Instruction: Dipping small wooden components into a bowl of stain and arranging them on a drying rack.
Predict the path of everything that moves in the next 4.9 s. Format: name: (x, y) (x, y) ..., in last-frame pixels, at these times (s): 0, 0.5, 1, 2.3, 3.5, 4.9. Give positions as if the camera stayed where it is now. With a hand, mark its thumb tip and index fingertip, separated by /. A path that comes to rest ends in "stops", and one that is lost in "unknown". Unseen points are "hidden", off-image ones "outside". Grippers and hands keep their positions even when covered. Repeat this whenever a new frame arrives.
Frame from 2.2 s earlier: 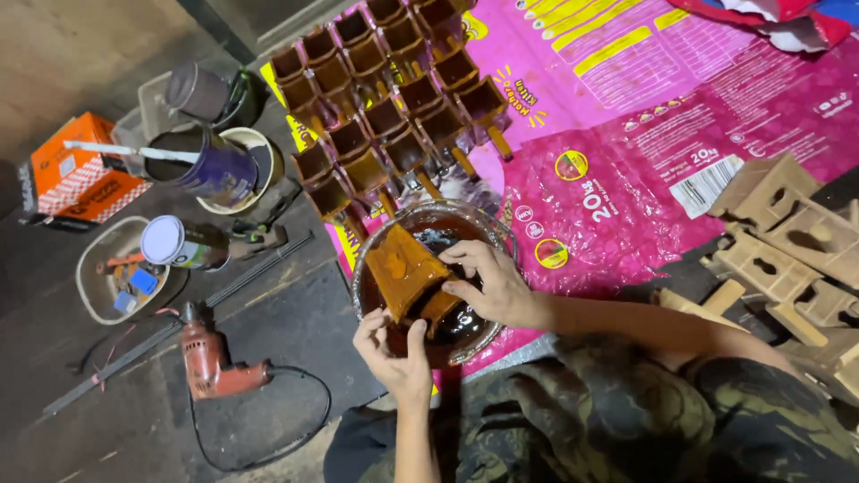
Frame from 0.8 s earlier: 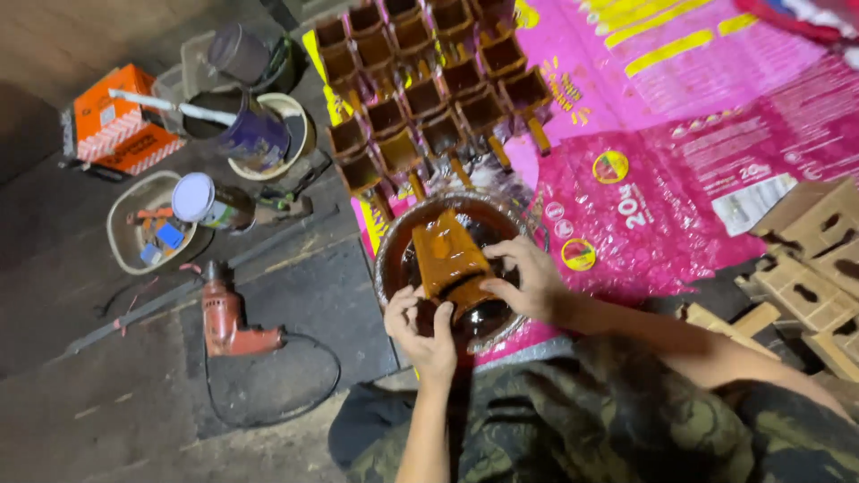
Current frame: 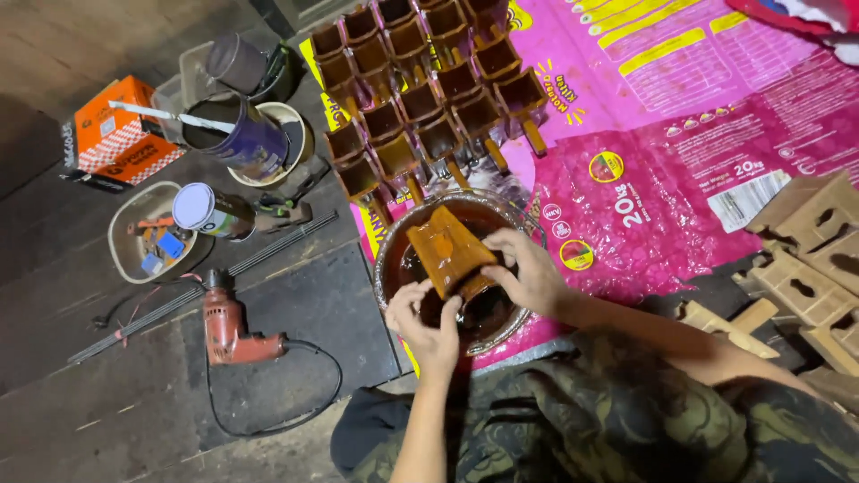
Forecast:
tapered wooden cup with peg handle: (452, 255) (454, 254) (451, 249) (454, 239) outside outside
left hand: (458, 299)/(421, 301) (453, 296)/(424, 302) (459, 294)/(422, 298) (452, 283)/(404, 278) (386, 187)/(363, 187) (396, 179)/(364, 183)
right hand: (482, 271)/(489, 239) (488, 270)/(492, 238) (484, 266)/(490, 232) (481, 251)/(488, 216) outside outside

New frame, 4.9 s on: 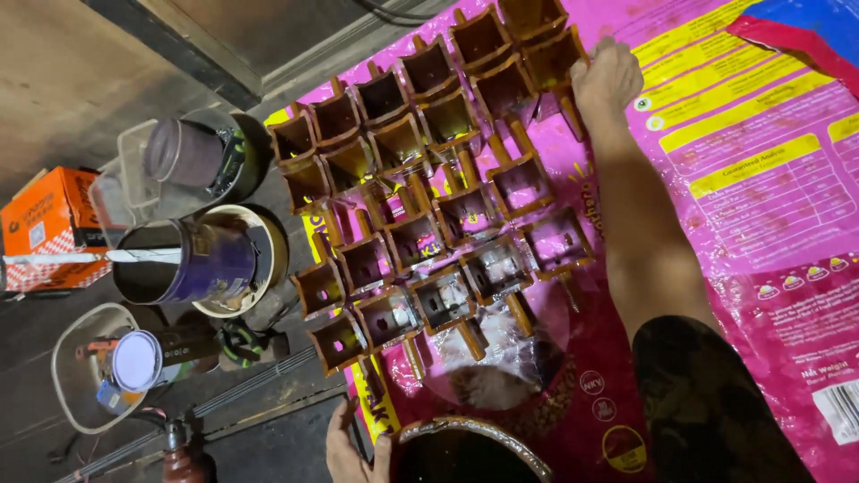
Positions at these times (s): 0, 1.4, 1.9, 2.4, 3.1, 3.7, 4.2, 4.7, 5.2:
tapered wooden cup with peg handle: (554, 60) (550, 109) stops
left hand: (383, 432)/(342, 403) outside/(316, 434) unknown
right hand: (581, 66)/(597, 58) outside outside outside outside outside outside outside outside

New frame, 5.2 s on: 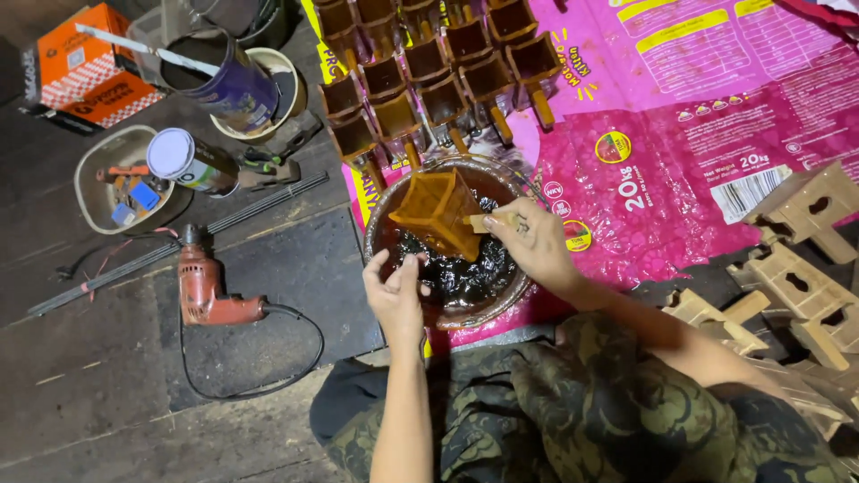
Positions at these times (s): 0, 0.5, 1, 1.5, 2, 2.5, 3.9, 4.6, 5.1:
tapered wooden cup with peg handle: (436, 213) (438, 219) (449, 219) (463, 230) (459, 225) (457, 218) (454, 236) (453, 244) (461, 240)
left hand: (412, 257)/(387, 252) (416, 239)/(392, 248) (438, 237)/(398, 243) (455, 245)/(414, 245) (445, 245)/(400, 245) (443, 246)/(393, 249) (452, 278)/(407, 264) (447, 273)/(403, 260) (453, 270)/(408, 255)
right hand: (490, 222)/(493, 212) (486, 246)/(490, 233) (525, 221)/(536, 194) (530, 210)/(542, 191) (502, 213)/(509, 189) (475, 208)/(483, 173) (483, 239)/(496, 210) (479, 228)/(490, 198) (493, 231)/(506, 199)

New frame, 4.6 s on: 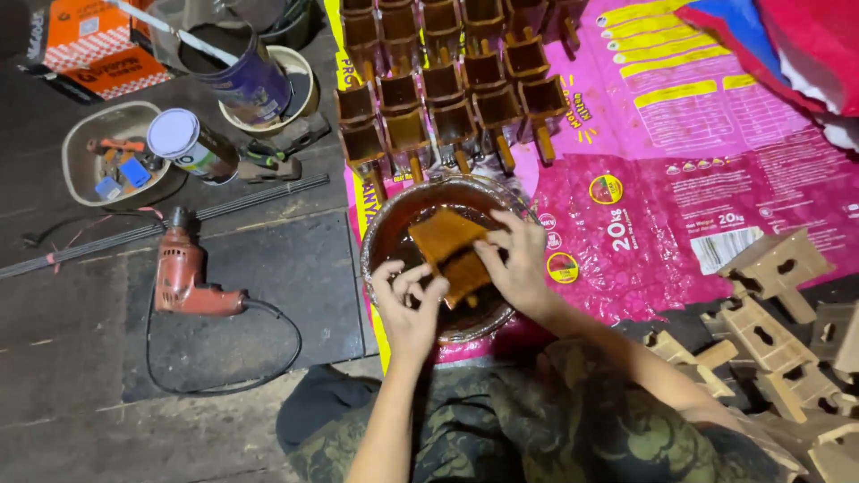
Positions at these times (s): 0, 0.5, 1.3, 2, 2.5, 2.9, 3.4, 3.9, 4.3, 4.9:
left hand: (445, 282)/(403, 264) (451, 279)/(408, 260) (458, 292)/(409, 269) (456, 281)/(407, 258) (452, 293)/(416, 272) (451, 311)/(409, 290) (450, 283)/(414, 260) (459, 296)/(411, 272) (446, 282)/(406, 263) (451, 295)/(404, 271)
right hand: (481, 243)/(495, 215) (493, 248)/(510, 218) (502, 263)/(523, 233) (497, 248)/(511, 224) (490, 259)/(509, 235) (496, 284)/(498, 249) (488, 250)/(507, 225) (499, 258)/(514, 232) (480, 244)/(493, 220) (492, 258)/(513, 230)

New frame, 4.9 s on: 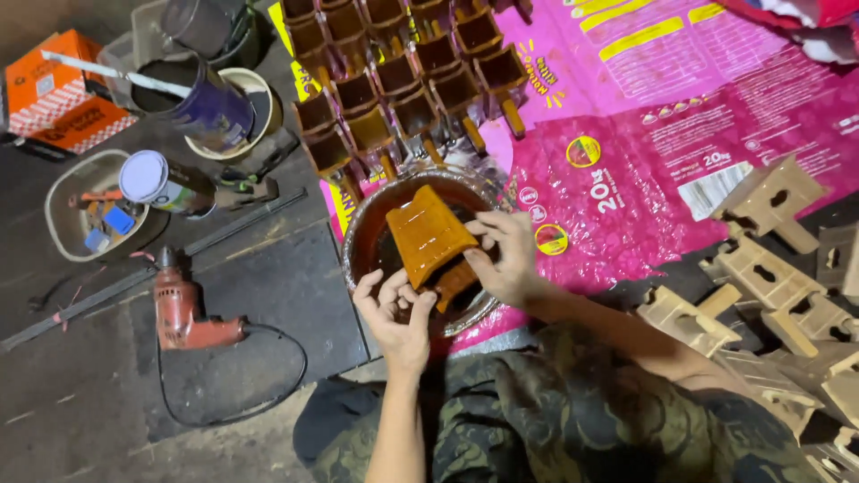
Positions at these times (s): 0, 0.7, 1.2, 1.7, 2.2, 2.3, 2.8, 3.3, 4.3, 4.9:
tapered wooden cup with peg handle: (432, 243) (426, 237) (438, 243) (444, 253) (452, 250) (451, 246) (441, 230) (432, 237) (429, 252) (443, 251)
left hand: (434, 291)/(382, 275) (434, 283)/(390, 276) (429, 262)/(379, 249) (454, 268)/(407, 232) (399, 249)/(342, 232) (394, 267)/(351, 262) (449, 266)/(386, 255) (418, 259)/(366, 250) (419, 289)/(361, 275) (422, 270)/(379, 259)
right hand: (466, 247)/(480, 216) (456, 233)/(463, 208) (460, 230)/(464, 200) (441, 242)/(401, 217) (456, 234)/(435, 191) (454, 221)/(446, 196) (453, 214)/(477, 174) (439, 221)/(456, 184) (458, 249)/(474, 211) (459, 235)/(474, 209)

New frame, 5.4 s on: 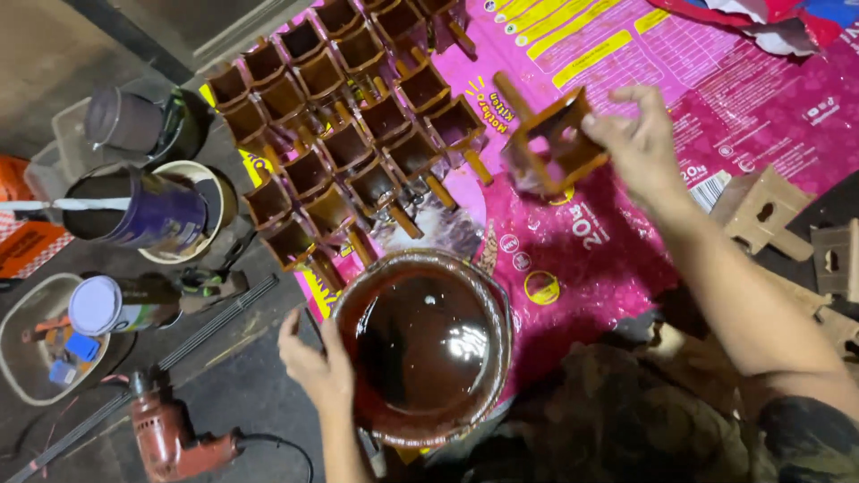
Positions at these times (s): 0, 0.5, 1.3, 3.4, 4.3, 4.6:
tapered wooden cup with peg handle: (557, 144) (497, 65) (459, 53) (462, 67) stops
tapered wooden cup with peg handle: (757, 211) (757, 211) (757, 211) (754, 205) (468, 332) (396, 369)
left hand: (326, 324)/(292, 314) (318, 329)/(298, 324) (328, 326)/(301, 327) (274, 468)/(280, 465) (315, 450)/(310, 448) (317, 438)/(313, 438)
right hand: (589, 117)/(606, 97) (515, 54)/(532, 41) (474, 40)/(486, 31) (775, 247)/(787, 242) (539, 303)/(535, 279) (426, 349)/(418, 340)

